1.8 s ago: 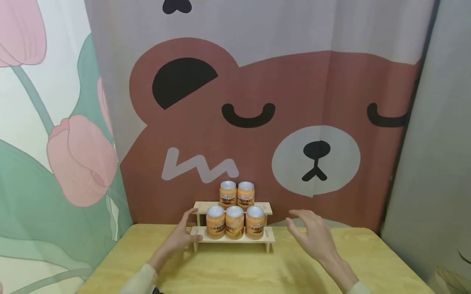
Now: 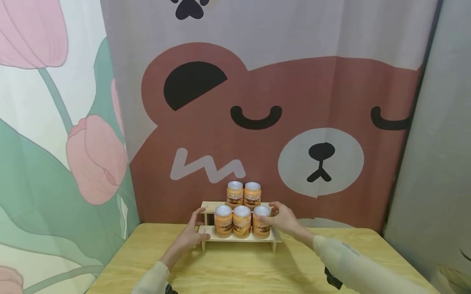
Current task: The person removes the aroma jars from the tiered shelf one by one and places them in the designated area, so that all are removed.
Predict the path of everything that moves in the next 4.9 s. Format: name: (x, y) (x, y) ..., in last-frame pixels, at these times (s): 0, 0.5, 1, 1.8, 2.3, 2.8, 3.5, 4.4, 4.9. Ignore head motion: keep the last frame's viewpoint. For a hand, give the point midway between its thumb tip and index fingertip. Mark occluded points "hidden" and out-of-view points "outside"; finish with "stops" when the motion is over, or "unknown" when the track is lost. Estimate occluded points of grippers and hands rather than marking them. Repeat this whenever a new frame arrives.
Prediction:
orange aroma jar: (252, 194) (252, 194) (252, 194) (253, 195) (257, 192) (268, 192) (289, 195) (320, 204) (336, 213)
right hand: (266, 211) (262, 201) (258, 196) (255, 195) (257, 192) (269, 190) (289, 194) (322, 205) (339, 215)

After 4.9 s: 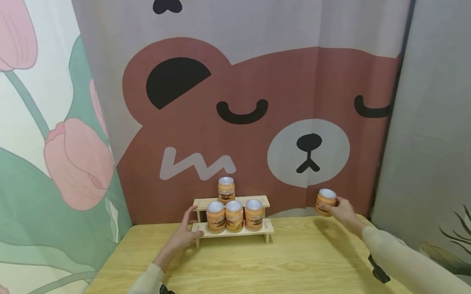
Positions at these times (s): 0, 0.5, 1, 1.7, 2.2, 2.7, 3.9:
orange aroma jar: (325, 203) (344, 208) (354, 215) (356, 216) stops
right hand: (328, 203) (347, 209) (358, 215) (365, 213) (382, 195) (343, 188) (245, 178)

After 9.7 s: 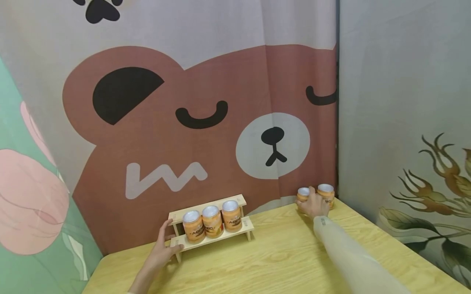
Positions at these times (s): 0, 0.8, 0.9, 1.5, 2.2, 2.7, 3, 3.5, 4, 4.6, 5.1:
right hand: (305, 195) (303, 177) (302, 175) (293, 172) (260, 189) (248, 208) (245, 216) (240, 217) (237, 217) (233, 217) (233, 217)

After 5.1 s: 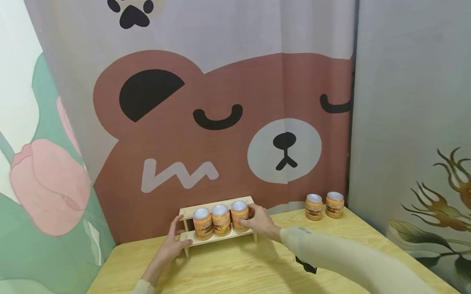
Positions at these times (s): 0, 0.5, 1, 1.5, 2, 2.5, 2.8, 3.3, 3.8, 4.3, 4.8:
orange aroma jar: (240, 216) (247, 210) (266, 206) (282, 202) (291, 206) (296, 209) stops
right hand: (241, 216) (250, 209) (269, 205) (286, 202) (295, 205) (299, 208) (299, 209) (298, 212) (303, 208) (300, 205) (287, 204)

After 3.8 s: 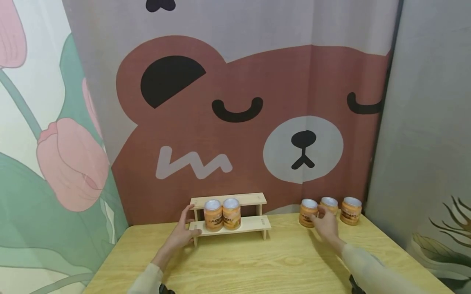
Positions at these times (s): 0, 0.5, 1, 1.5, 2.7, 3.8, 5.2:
right hand: (317, 211) (315, 208) (301, 205) (291, 204) (253, 207) (233, 210) (239, 201)

